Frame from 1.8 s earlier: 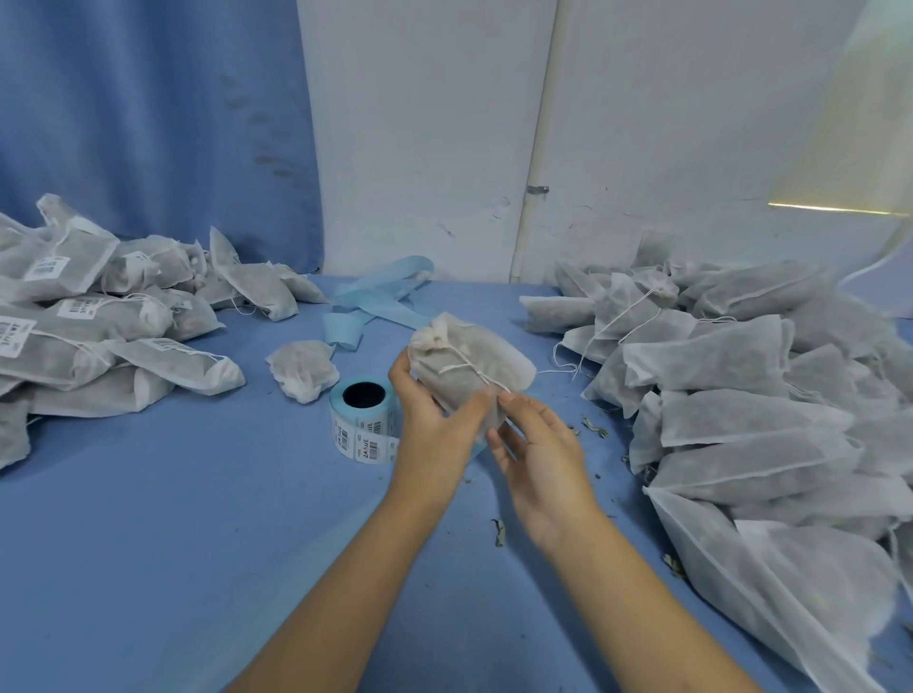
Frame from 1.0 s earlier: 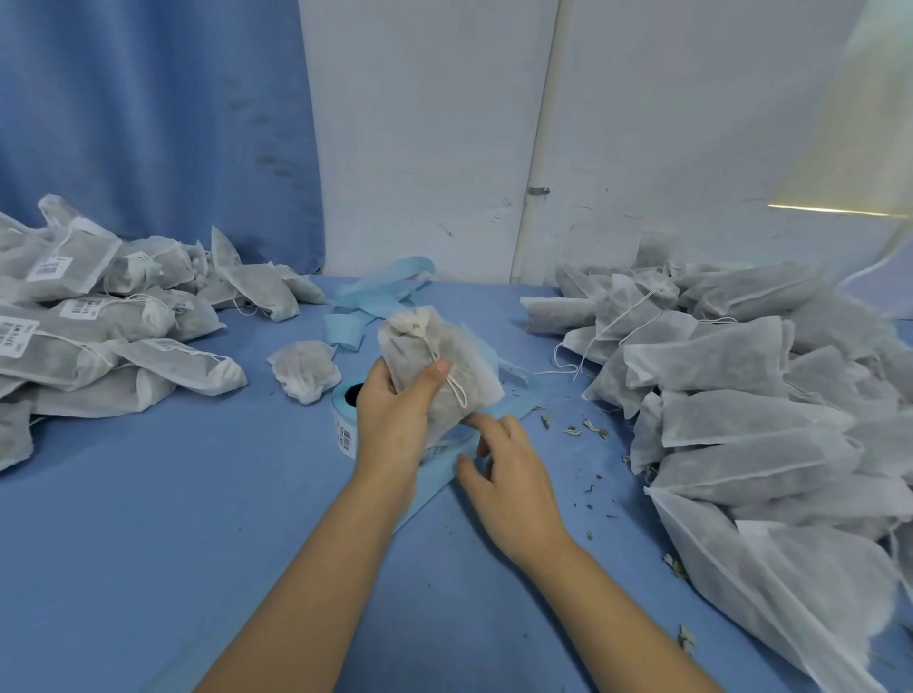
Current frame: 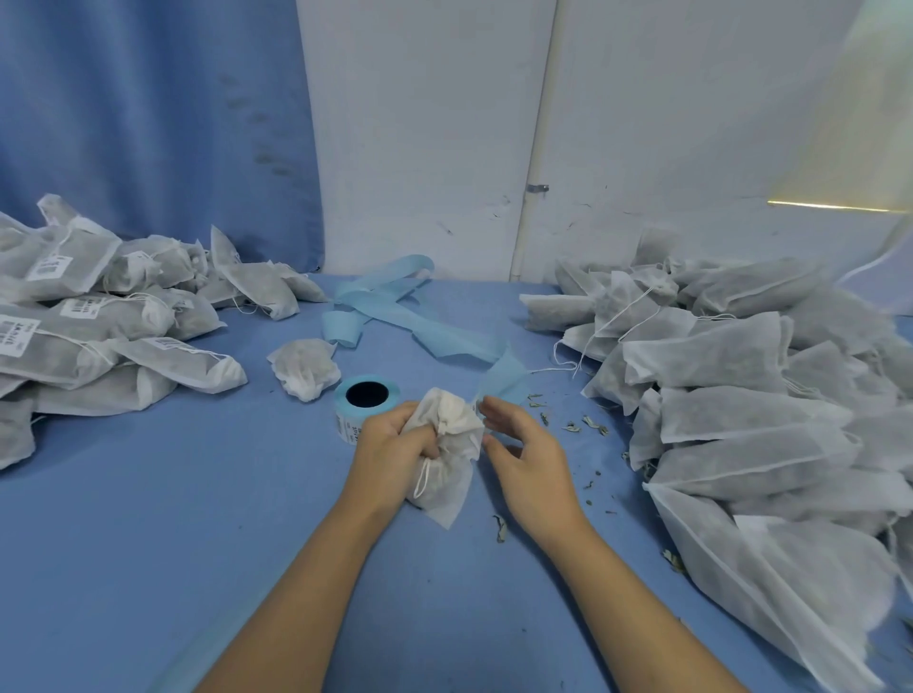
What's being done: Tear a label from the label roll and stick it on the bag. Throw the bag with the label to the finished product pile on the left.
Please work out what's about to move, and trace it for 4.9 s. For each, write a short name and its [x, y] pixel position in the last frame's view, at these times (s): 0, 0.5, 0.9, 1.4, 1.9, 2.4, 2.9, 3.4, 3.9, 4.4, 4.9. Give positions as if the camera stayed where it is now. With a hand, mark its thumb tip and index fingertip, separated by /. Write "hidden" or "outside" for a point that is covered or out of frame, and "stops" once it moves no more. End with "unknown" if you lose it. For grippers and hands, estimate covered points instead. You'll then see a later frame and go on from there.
filled white drawstring bag: [445, 454] [453, 458] [449, 449] [448, 410] [448, 407] [456, 408] [457, 410] [481, 400] [474, 394] [477, 392] [171, 253]
white barcode label: hidden hidden [506, 411] [499, 405] [458, 455] [467, 455] [467, 445] [493, 423] [483, 420] [485, 423] [134, 227]
left hand: [434, 452]/[438, 442] [441, 459]/[456, 442] [435, 450]/[431, 444] [443, 411]/[442, 379] [449, 412]/[447, 382] [462, 416]/[462, 387] [455, 401]/[455, 388] [477, 426]/[484, 410] [468, 424]/[476, 411] [467, 420]/[478, 411] [418, 366]/[408, 330]
right hand: [483, 435]/[479, 398] [484, 421]/[475, 411] [521, 411]/[511, 405] [521, 419]/[509, 401] [480, 443]/[488, 376] [447, 449]/[472, 370] [441, 442]/[501, 376] [484, 406]/[487, 408] [519, 392]/[491, 405] [499, 408]/[484, 408] [507, 415]/[481, 415]

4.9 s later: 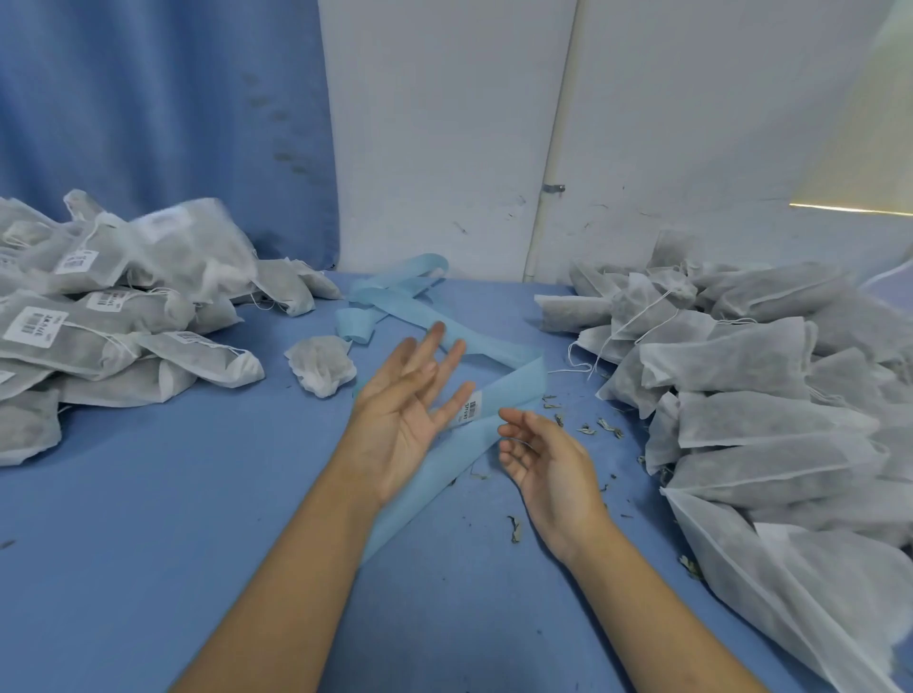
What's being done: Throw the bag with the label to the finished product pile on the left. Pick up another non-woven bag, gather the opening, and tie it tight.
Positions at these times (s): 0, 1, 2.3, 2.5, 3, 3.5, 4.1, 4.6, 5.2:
filled white drawstring bag: [193, 249] [159, 310] stops
filled white drawstring bag: [639, 306] [646, 305] [472, 368] [467, 372] [461, 372] [478, 385] [518, 373] stops
white barcode label: [163, 223] hidden [136, 302] stops
left hand: [436, 365]/[426, 329] [527, 357]/[546, 345] [447, 375]/[451, 364] [420, 382]/[427, 386] [399, 388]/[399, 389] [412, 378]/[425, 374] [479, 369]/[484, 400] [510, 387]/[510, 409] [488, 388]/[504, 379]
right hand: [522, 416]/[497, 415] [597, 337]/[625, 311] [570, 403]/[544, 401] [552, 379]/[560, 358] [546, 404]/[533, 383] [555, 355]/[529, 393] [526, 387]/[501, 388] [519, 379]/[500, 394] [499, 368]/[481, 412]

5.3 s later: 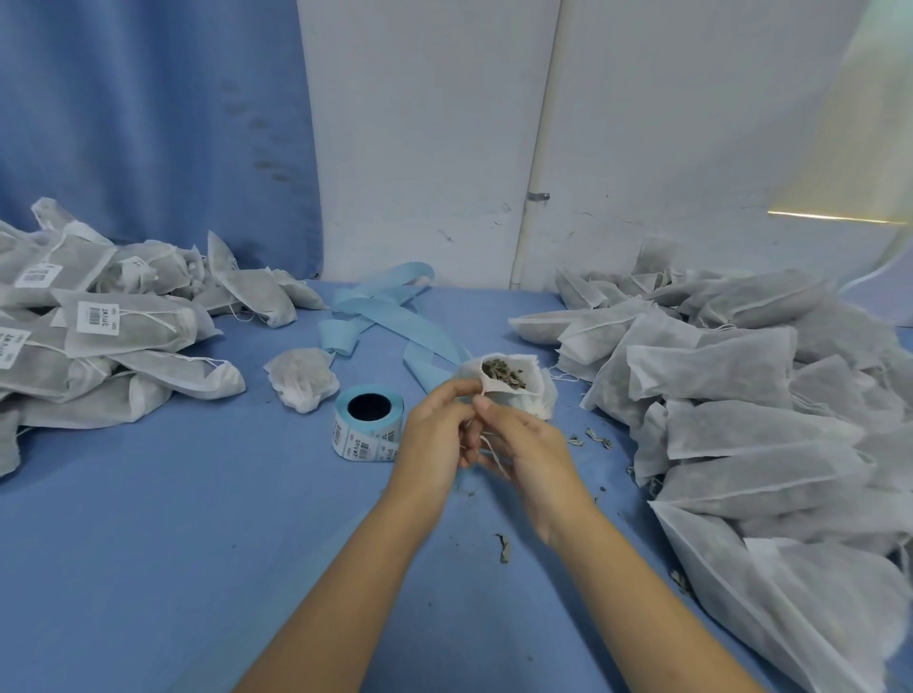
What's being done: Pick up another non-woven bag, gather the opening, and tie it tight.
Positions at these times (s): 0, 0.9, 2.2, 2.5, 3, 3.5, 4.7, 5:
filled white drawstring bag: [508, 384] [497, 388] [505, 392] [503, 393] [493, 391] [499, 390] [467, 378] [480, 399]
left hand: [472, 408]/[491, 386] [424, 406]/[419, 384] [482, 414]/[485, 426] [483, 423]/[485, 441] [485, 419]/[486, 425] [478, 406]/[473, 413] [471, 394]/[476, 375] [485, 405]/[483, 427]
right hand: [472, 396]/[471, 435] [506, 392]/[501, 381] [494, 418]/[483, 412] [497, 417]/[490, 412] [500, 412]/[486, 421] [507, 397]/[498, 392] [482, 432]/[479, 359] [506, 409]/[498, 385]

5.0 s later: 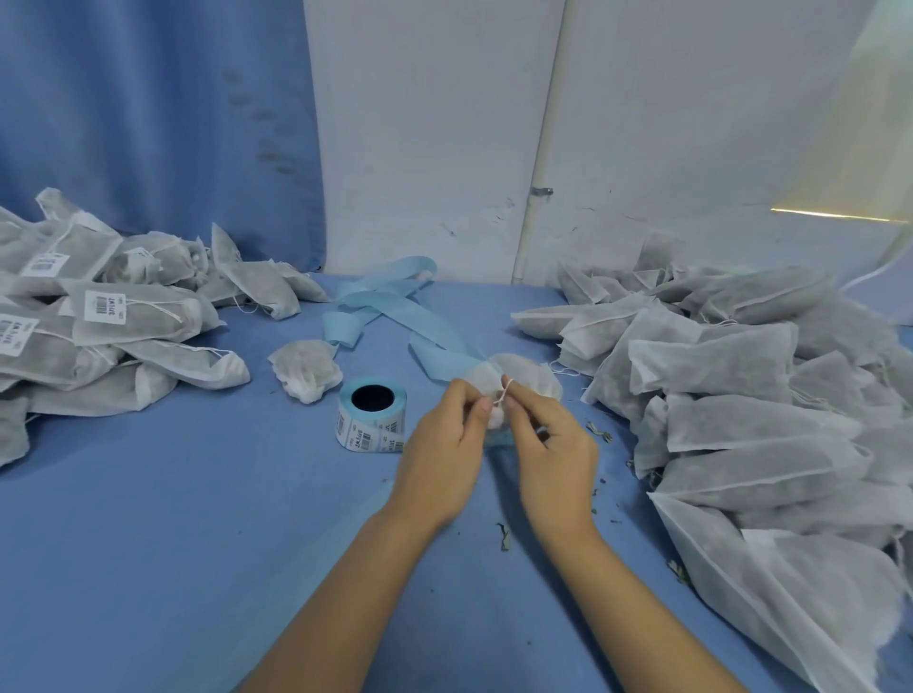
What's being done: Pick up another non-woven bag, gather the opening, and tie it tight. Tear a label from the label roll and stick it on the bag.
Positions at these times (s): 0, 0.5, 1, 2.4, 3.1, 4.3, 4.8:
filled white drawstring bag: [482, 390] [484, 399] [485, 390] [469, 384] [465, 382] [449, 385] [472, 376]
left hand: [487, 397]/[486, 418] [467, 382]/[468, 399] [486, 391]/[495, 398] [482, 403]/[488, 410] [468, 404]/[479, 407] [436, 393]/[440, 371] [406, 356]/[424, 338]
right hand: [508, 400]/[501, 377] [494, 400]/[492, 393] [489, 410]/[493, 411] [511, 393]/[507, 398] [514, 398]/[513, 408] [517, 389]/[533, 392] [492, 395]/[499, 397]

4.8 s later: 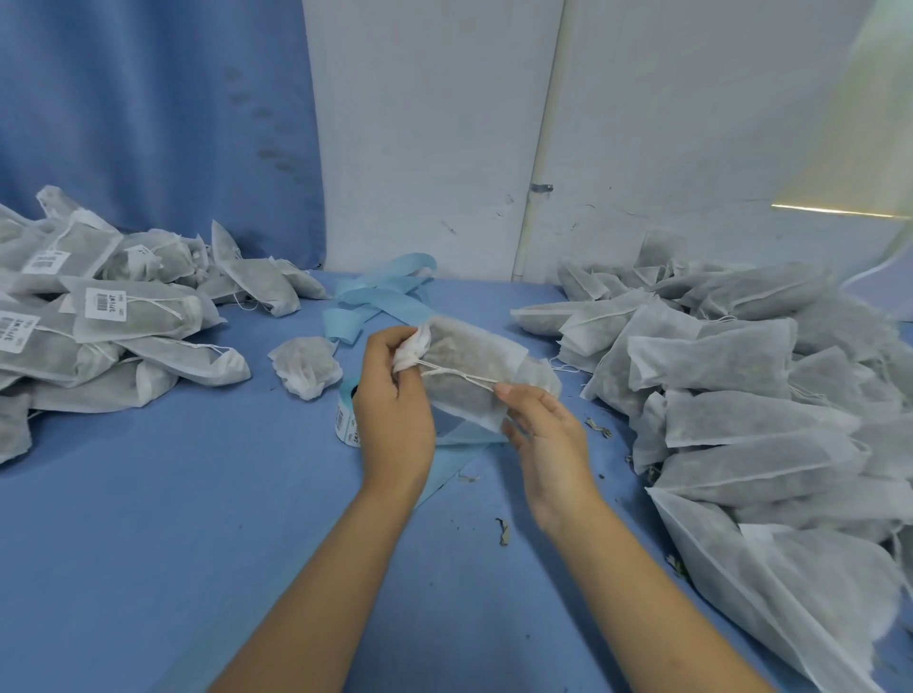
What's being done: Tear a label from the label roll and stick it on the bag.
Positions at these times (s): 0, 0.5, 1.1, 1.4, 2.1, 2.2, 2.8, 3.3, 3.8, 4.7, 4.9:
filled white drawstring bag: [471, 372] [471, 370] [453, 370] [421, 358] [450, 439] [450, 438] [460, 444] [449, 414] [449, 403] [455, 399] [462, 395]
label roll with trailing blue backing strip: [348, 416] [348, 416] [348, 416] [346, 411] [368, 405] [368, 404] [370, 409] [374, 417] stops
white barcode label: hidden hidden hidden hidden [480, 412] [480, 407] [497, 394] [511, 383] [483, 436] [469, 434] [477, 431]
left hand: [405, 353]/[423, 334] [445, 381]/[423, 322] [465, 363]/[451, 355] [422, 346]/[414, 329] [433, 415]/[418, 434] [431, 427]/[424, 439] [446, 441]/[454, 445] [442, 410]/[454, 367] [453, 404]/[453, 374] [456, 383]/[465, 375] [462, 377]/[472, 367]
right hand: [491, 391]/[498, 393] [501, 387]/[503, 390] [478, 396]/[479, 409] [477, 445]/[471, 408] [505, 410]/[507, 379] [503, 408]/[506, 390] [500, 406]/[491, 401] [526, 400]/[520, 383] [501, 426]/[508, 363] [439, 427]/[506, 354] [445, 425]/[502, 368]

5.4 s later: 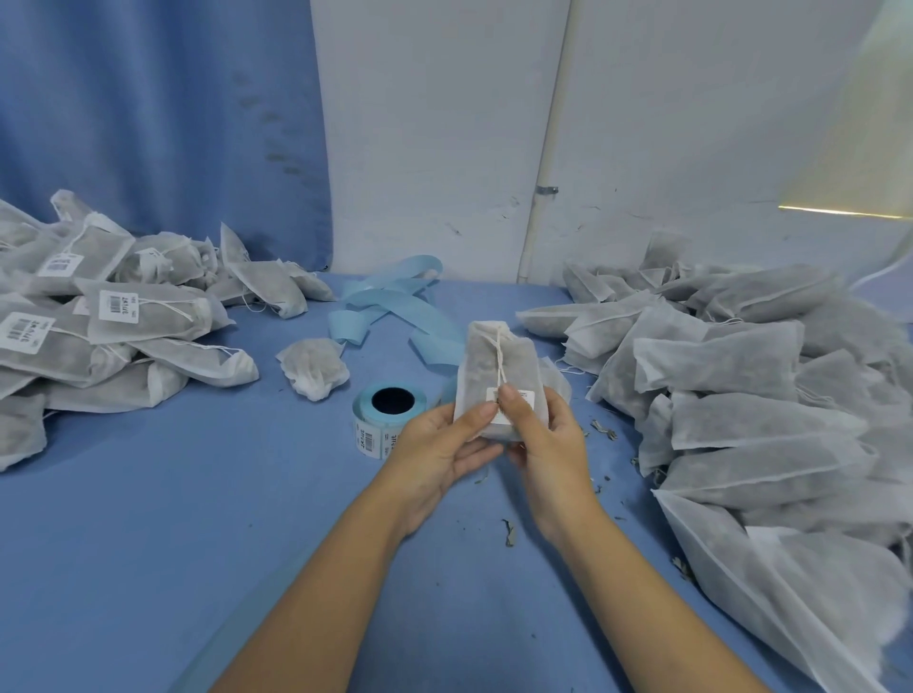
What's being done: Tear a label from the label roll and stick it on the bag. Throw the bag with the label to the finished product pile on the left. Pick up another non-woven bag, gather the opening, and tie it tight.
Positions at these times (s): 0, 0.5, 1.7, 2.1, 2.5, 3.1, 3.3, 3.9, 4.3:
filled white drawstring bag: [499, 380] [493, 372] [190, 315] stops
small white drawstring pouch: [553, 381] [553, 381] [553, 381] [519, 380] [516, 387] [495, 369] [498, 376] [511, 379] [511, 373]
white barcode label: [511, 404] [497, 398] [171, 297] stops
left hand: [492, 402]/[505, 396] [477, 390]/[496, 388] [481, 400]/[497, 395] [491, 405]/[503, 407] [498, 432]/[517, 431] [482, 420]/[500, 390] [488, 432]/[509, 400] [482, 437]/[498, 406] [488, 418]/[486, 426]
right hand: [501, 388]/[501, 386] [513, 391]/[498, 380] [551, 407]/[539, 372] [527, 413]/[506, 394] [527, 404]/[529, 387] [503, 411]/[501, 410] [493, 423]/[482, 427] [508, 408]/[498, 404] [512, 406]/[498, 418]

